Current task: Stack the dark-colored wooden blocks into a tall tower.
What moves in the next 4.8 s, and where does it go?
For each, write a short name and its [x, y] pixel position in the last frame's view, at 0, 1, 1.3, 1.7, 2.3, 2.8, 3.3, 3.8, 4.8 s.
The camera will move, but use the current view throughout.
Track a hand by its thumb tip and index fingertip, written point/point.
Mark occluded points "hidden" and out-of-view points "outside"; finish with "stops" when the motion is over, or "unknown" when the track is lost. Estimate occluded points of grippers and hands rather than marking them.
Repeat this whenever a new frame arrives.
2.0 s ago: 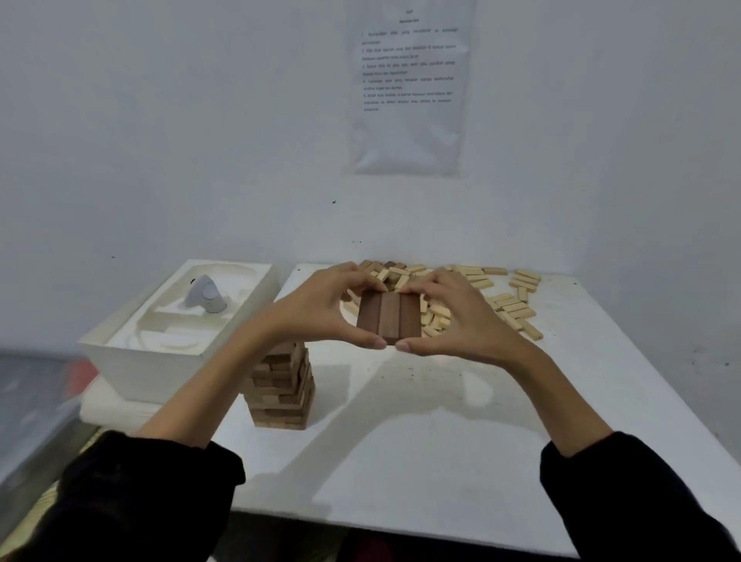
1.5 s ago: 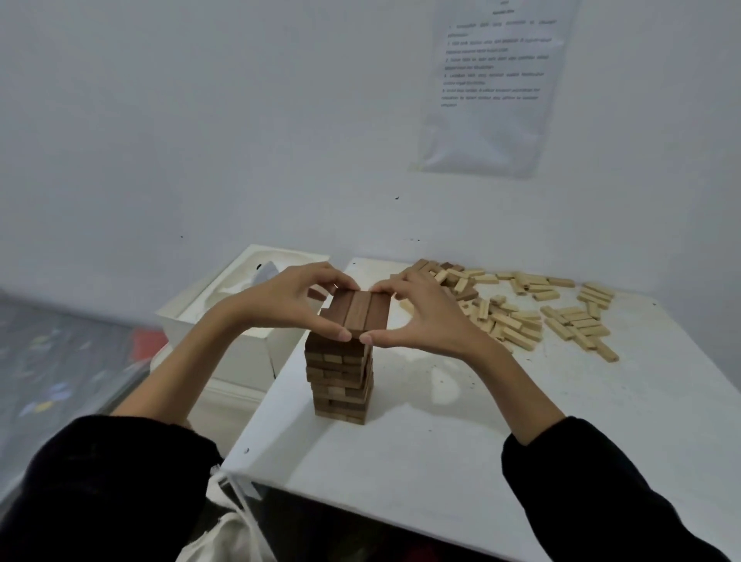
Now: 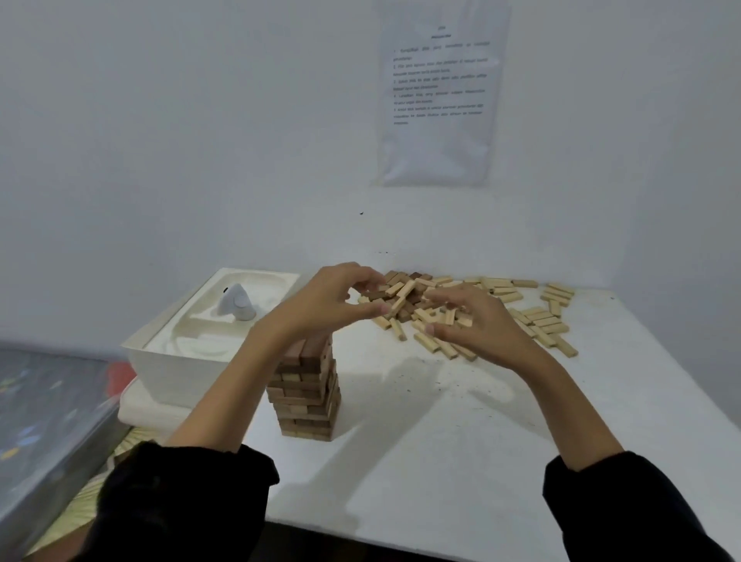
brown wooden block: hidden [436, 300] [428, 303] [429, 301] [456, 295] [418, 311] [457, 291] [502, 376] [470, 431]
brown wooden block: hidden hidden hidden hidden [416, 315] [410, 308] [440, 276] [476, 357] [478, 383]
brown wooden block: hidden hidden hidden [401, 302] [397, 303] [393, 304] [404, 291] [441, 333] [455, 405]
left hand: [389, 303]/[390, 280] [407, 304]/[395, 291] [402, 307]/[396, 293] [406, 300]/[392, 292] [401, 303]/[412, 303] [392, 308]/[391, 294] [405, 296]/[403, 288] [435, 343]/[437, 323] [454, 430]/[441, 360]
right hand: [423, 326]/[420, 292] [454, 302]/[446, 298] [434, 305]/[427, 293] [436, 306]/[435, 295] [448, 288]/[447, 272] [407, 314]/[410, 294] [443, 294]/[453, 274] [483, 384]/[495, 349] [477, 395]/[466, 369]

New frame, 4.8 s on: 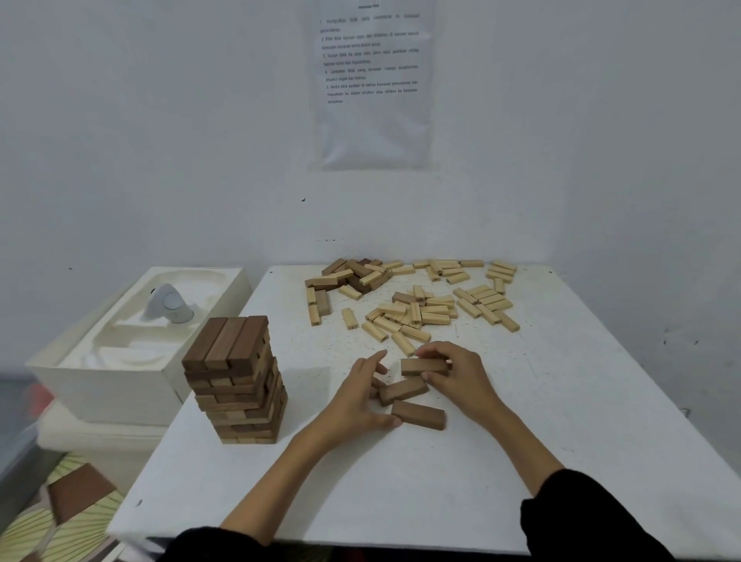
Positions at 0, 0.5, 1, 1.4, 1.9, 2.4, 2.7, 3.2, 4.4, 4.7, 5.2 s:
brown wooden block: [418, 415] [418, 415] [417, 415] [414, 405] [413, 404] [414, 406] [414, 407] [423, 370] [224, 341] [214, 346] [214, 346]
brown wooden block: [424, 366] [412, 374] [412, 374] [412, 377] [410, 375] [413, 376] [412, 378] [421, 339] [232, 313] stops
brown wooden block: [403, 390] [405, 390] [414, 392] [412, 390] [412, 388] [413, 389] [413, 392] [422, 353] [228, 325] [223, 329] [223, 329]
left hand: [403, 416]/[388, 346] [396, 362]/[389, 347] [416, 386]/[378, 341] [416, 419]/[388, 336] [418, 422]/[386, 353] [408, 419]/[397, 357] [406, 419]/[402, 371] [413, 387]/[408, 331] [193, 367]/[221, 313] [192, 358]/[222, 305] [361, 279]/[358, 264]
right hand: [425, 378]/[413, 353] [445, 357]/[444, 339] [408, 394]/[418, 350] [421, 420]/[421, 367] [433, 430]/[440, 362] [424, 423]/[430, 360] [428, 421]/[425, 370] [436, 392]/[437, 331] [236, 355]/[254, 305] [246, 345]/[263, 288] [390, 295]/[384, 280]

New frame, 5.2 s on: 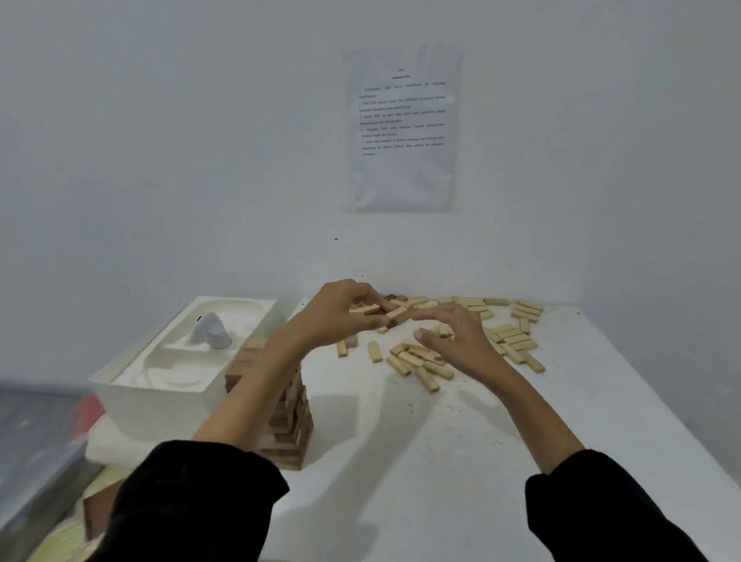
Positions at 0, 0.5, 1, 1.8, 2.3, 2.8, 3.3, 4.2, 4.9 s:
grey-brown wooden block: [352, 341] [348, 340] [346, 340] [351, 339] [355, 335] [378, 326] [413, 415] [436, 434] [439, 439]
tan-brown wooden block: hidden hidden hidden hidden [383, 301] [420, 308] [451, 428] [456, 440] [457, 441]
medium brown wooden block: [428, 334] [428, 334] [421, 333] [382, 301] [408, 302] [440, 303] [475, 416] [475, 436] [474, 444]
left hand: [387, 316]/[384, 302] [387, 337]/[381, 327] [354, 333]/[341, 322] [355, 333]/[347, 320] [357, 332]/[352, 318] [383, 327]/[378, 311] [423, 407]/[418, 393] [449, 463]/[444, 413] [454, 474]/[452, 415]
right hand: [414, 332]/[408, 317] [440, 341]/[435, 326] [421, 331]/[424, 324] [391, 294]/[383, 288] [380, 297]/[390, 302] [422, 315]/[428, 306] [445, 424]/[457, 431] [474, 459]/[468, 407] [467, 471]/[466, 415]

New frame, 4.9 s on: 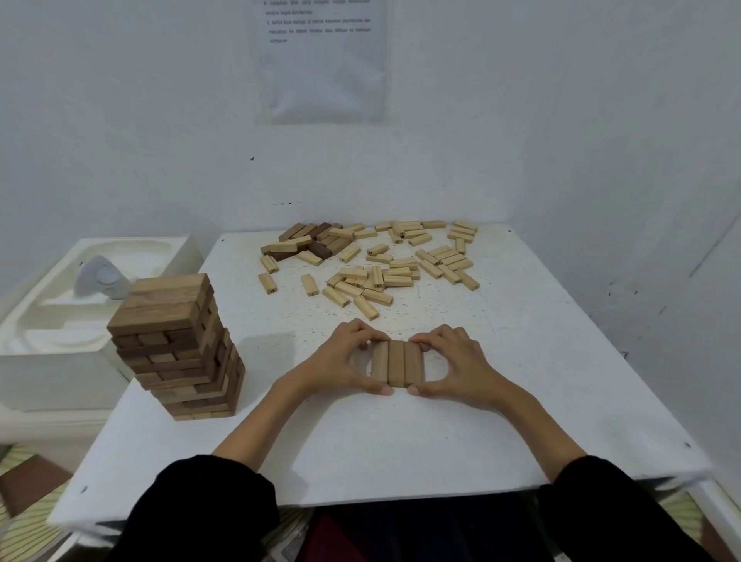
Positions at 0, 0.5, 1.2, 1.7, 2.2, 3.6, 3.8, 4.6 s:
grey-brown wooden block: [380, 363] [375, 366] [356, 285] [209, 247] [133, 288] [127, 297] stops
tan-brown wooden block: [397, 363] [391, 365] [377, 285] [237, 246] [160, 285] [155, 295] stops
medium brown wooden block: [413, 363] [409, 365] [398, 284] [264, 245] [191, 281] [184, 294] stops
left hand: [395, 393]/[392, 339] [392, 390]/[388, 341] [372, 315]/[370, 258] [215, 277]/[241, 223] [126, 318]/[167, 264] [357, 275]/[354, 262] [354, 300]/[352, 291] [294, 229]/[291, 229]
right hand: [408, 389]/[405, 337] [398, 390]/[394, 340] [378, 317]/[378, 259] [235, 273]/[244, 215] [156, 309]/[171, 253] [368, 285]/[361, 270] [374, 310]/[370, 297] [311, 247]/[315, 235]

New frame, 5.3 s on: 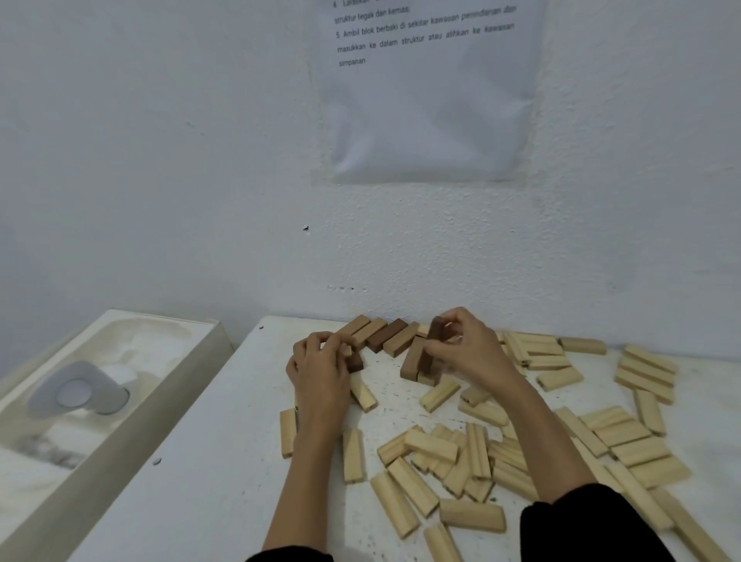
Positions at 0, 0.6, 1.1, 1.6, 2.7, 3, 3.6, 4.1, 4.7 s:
medium brown wooden block: [344, 349] [335, 350] [337, 352] [336, 356] outside outside outside outside outside
tan-brown wooden block: [430, 366] [429, 361] [429, 361] [431, 362] outside outside outside outside outside
very dark brown wooden block: [433, 343] [442, 364] [443, 357] [444, 356] outside outside outside outside outside
left hand: [332, 352]/[352, 341] [320, 360]/[338, 335] [338, 350]/[333, 335] [338, 353]/[331, 341] outside/[424, 555] outside outside outside outside
right hand: [420, 341]/[431, 320] [406, 396]/[428, 330] [418, 390]/[430, 338] [421, 395]/[427, 336] outside outside outside outside outside

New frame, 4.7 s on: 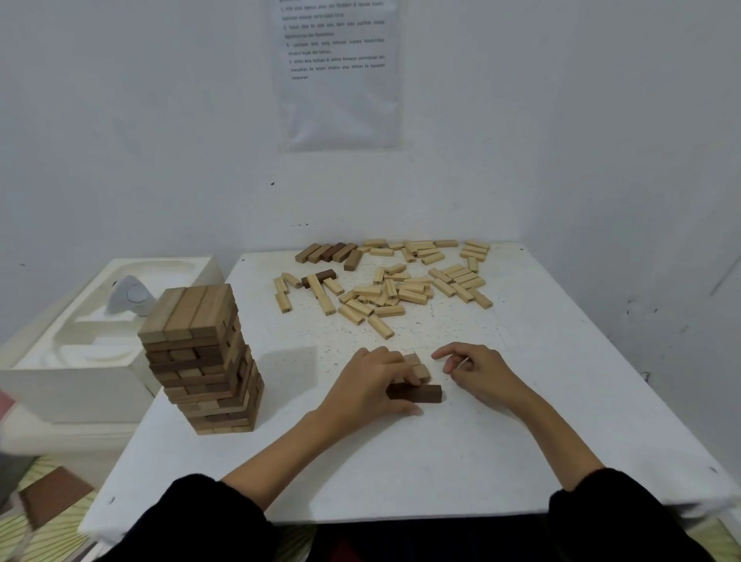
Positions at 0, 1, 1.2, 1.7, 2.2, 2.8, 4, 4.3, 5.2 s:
medium brown wooden block: [408, 360] [397, 362] [397, 364] [396, 362] [398, 363] [381, 292] [188, 283] stops
tan-brown wooden block: [415, 373] [405, 375] [402, 376] [399, 375] [400, 375] [385, 306] [181, 296] stops
very dark brown wooden block: [417, 393] [411, 393] [403, 390] [401, 391] [401, 392] [389, 323] [173, 314] stops
left hand: [426, 405]/[417, 379] [418, 411]/[389, 328] [405, 407]/[390, 326] [406, 419]/[372, 346] [392, 408]/[384, 349] [377, 342]/[370, 291] [139, 334]/[182, 287] [135, 316]/[180, 266] [392, 287]/[383, 277]
right hand: [455, 371]/[433, 361] [420, 406]/[413, 344] [407, 403]/[413, 348] [415, 431]/[424, 358] [416, 408]/[410, 348] [410, 340]/[399, 282] [196, 327]/[210, 276] [206, 318]/[220, 254] [409, 307]/[407, 288]

